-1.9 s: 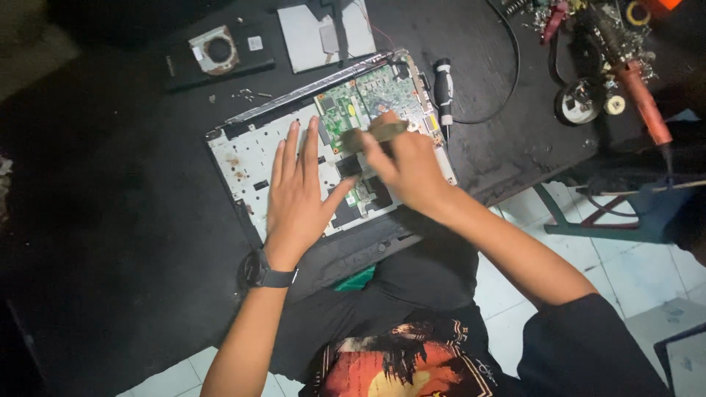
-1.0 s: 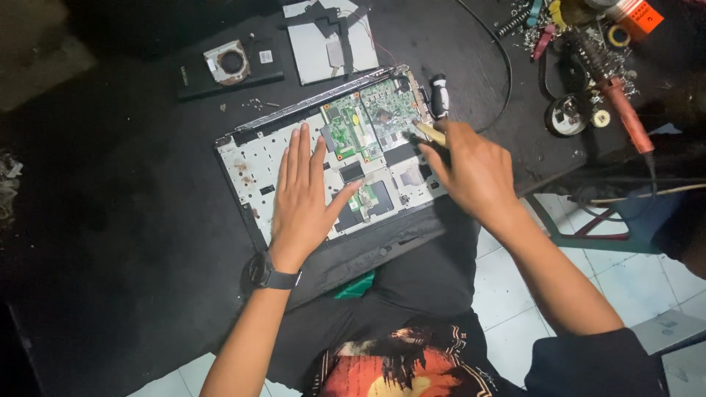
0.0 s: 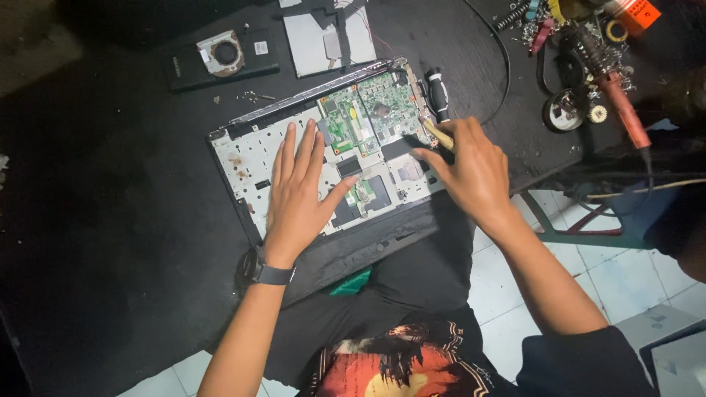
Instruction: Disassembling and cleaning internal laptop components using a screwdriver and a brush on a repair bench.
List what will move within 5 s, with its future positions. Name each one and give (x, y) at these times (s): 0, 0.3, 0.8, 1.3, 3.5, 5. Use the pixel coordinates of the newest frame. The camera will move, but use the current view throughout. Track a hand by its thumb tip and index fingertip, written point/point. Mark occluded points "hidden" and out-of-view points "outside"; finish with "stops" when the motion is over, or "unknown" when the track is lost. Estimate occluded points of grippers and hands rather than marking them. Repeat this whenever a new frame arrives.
small wooden-handled brush: (438, 133) (439, 130) (470, 116) hidden (385, 221) (299, 91)
green laptop motherboard with black backing: (370, 114) (369, 111) (375, 104) (351, 24) stops
right hand: (420, 151)/(442, 130) (424, 149)/(446, 134) (427, 127)/(435, 92) outside/(435, 1) (367, 217)/(375, 222) (284, 106)/(287, 105)

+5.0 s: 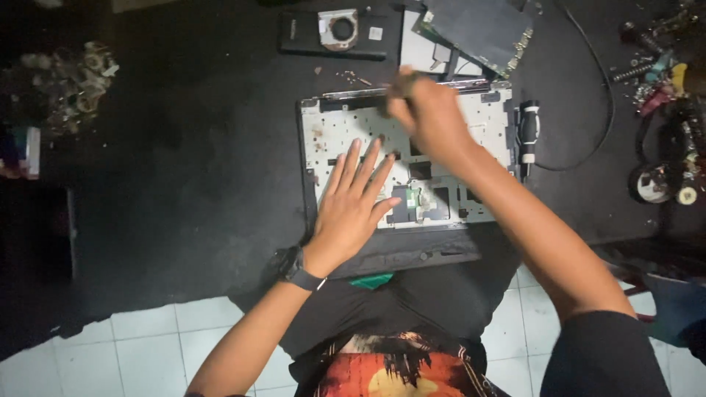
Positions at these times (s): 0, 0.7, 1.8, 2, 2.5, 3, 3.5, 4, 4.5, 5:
small wooden-handled brush: (404, 86) (413, 84) (532, 96) (452, 144) (495, 120) (422, 170) (473, 172) (499, 178) (475, 222) (470, 176)
left hand: (399, 198)/(393, 160) (401, 197)/(397, 162) (402, 196)/(401, 157) (403, 195)/(399, 159) (395, 191)/(389, 149) (390, 188)/(383, 146) (393, 188)/(387, 149) (395, 189)/(389, 153) (395, 189)/(390, 154) (386, 184)/(387, 151)
right hand: (385, 96)/(387, 97) (398, 101)/(402, 93) (517, 83)/(523, 101) (446, 137)/(450, 142) (469, 130)/(468, 137) (426, 161)/(427, 168) (464, 165)/(465, 172) (478, 184)/(481, 185) (476, 206)/(480, 216) (446, 189)/(452, 194)

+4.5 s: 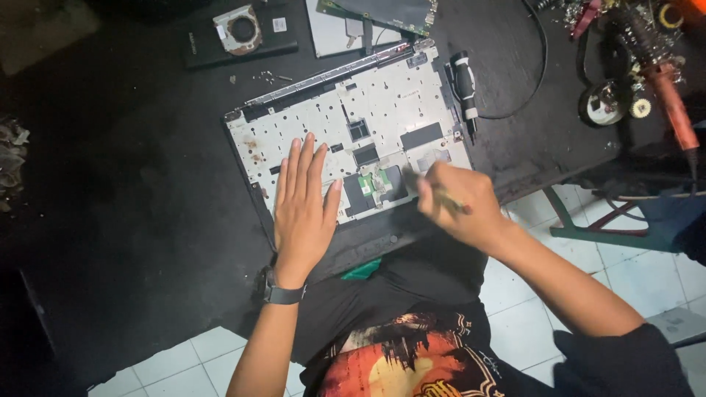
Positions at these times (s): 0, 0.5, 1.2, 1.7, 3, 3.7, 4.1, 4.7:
small wooden-handled brush: (435, 192) (412, 150) (371, 173) (369, 177) (380, 127) (379, 125) (382, 119) (369, 121)
left hand: (340, 182)/(326, 147) (330, 180)/(322, 145) stops
right hand: (430, 176)/(438, 185) (389, 170)/(400, 172) (368, 197)/(373, 198) (367, 198)/(371, 188) (371, 126)/(383, 124) (365, 128)/(376, 128) (368, 124)/(378, 123) (362, 128)/(371, 123)

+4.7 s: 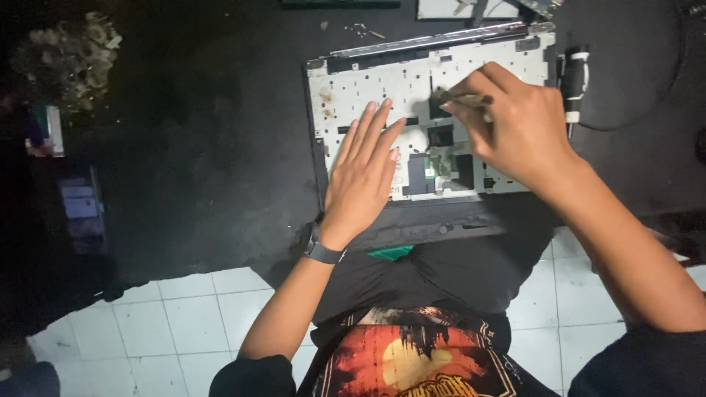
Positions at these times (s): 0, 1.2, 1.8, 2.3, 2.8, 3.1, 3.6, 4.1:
small wooden-handled brush: (461, 99) (459, 112) (461, 111) (460, 106) (418, 85) (313, 118) (448, 47) (403, 101)
left hand: (396, 153)/(406, 120) (395, 152)/(404, 118) (395, 152)/(404, 118) (397, 152)/(405, 118) (390, 156)/(405, 123) (391, 163)/(388, 165) (399, 156)/(408, 122) (397, 155)/(401, 125)
right hand: (451, 105)/(462, 102) (451, 122)/(463, 112) (454, 119)/(461, 111) (453, 109)/(461, 109) (397, 95)/(404, 94) (302, 127)/(314, 117) (432, 48)/(442, 55) (416, 106)/(405, 99)

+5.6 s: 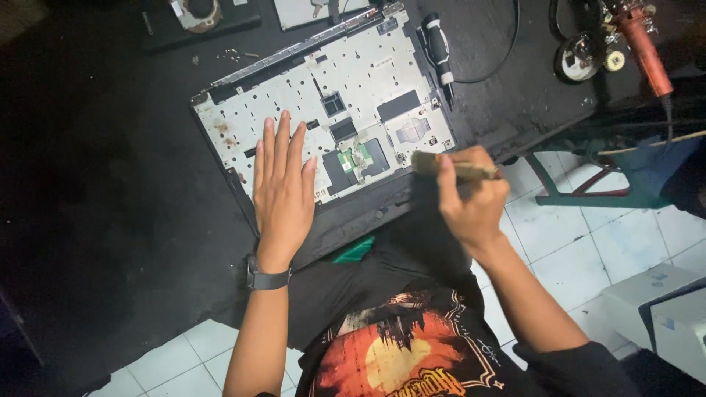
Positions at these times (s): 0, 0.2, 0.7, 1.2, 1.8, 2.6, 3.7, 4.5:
small wooden-handled brush: (452, 168) (370, 215) (354, 219) (347, 166) (259, 152) (196, 90) outside outside
black and white screwdriver: (439, 55) (439, 55) (439, 55) (439, 55) (439, 55) (439, 55) (437, 49) outside
left hand: (316, 160)/(306, 125) (315, 160)/(306, 125) (316, 161)/(305, 126) (312, 160)/(287, 119) (259, 186)/(237, 147) (249, 278)/(262, 262) (366, 150)/(354, 103) (365, 147)/(352, 96)
right hand: (439, 161)/(436, 169) (361, 206)/(361, 210) (346, 213)/(358, 220) (357, 163)/(360, 160) (279, 164)/(293, 154) (219, 100)/(207, 80) (435, 64)/(455, 57) outside

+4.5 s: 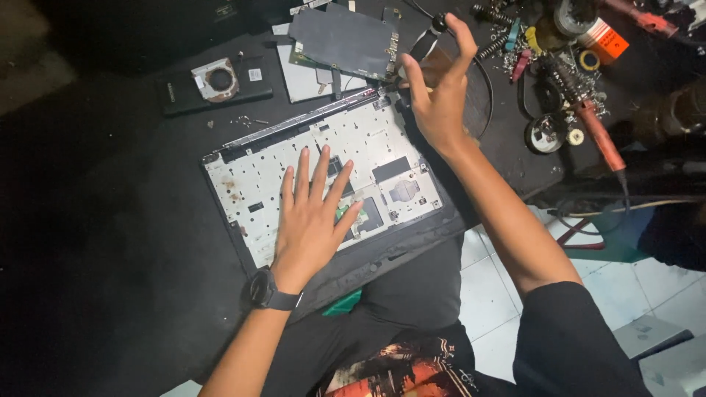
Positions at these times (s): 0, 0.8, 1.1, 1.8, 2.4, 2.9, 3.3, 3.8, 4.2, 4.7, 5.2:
black and white screwdriver: (424, 45) (418, 47) (406, 60) (401, 58) (403, 57) (405, 55) (407, 58) (399, 54) (404, 55) (402, 57) (398, 61)
right hand: (407, 57)/(447, 23) (403, 57)/(440, 24) (394, 68)/(428, 39) (385, 75)/(415, 40) (388, 74)/(415, 31) (389, 76)/(420, 31) (389, 71)/(420, 32) (390, 75)/(412, 31) (384, 76)/(418, 31) (384, 77)/(414, 33) (382, 82)/(413, 34)

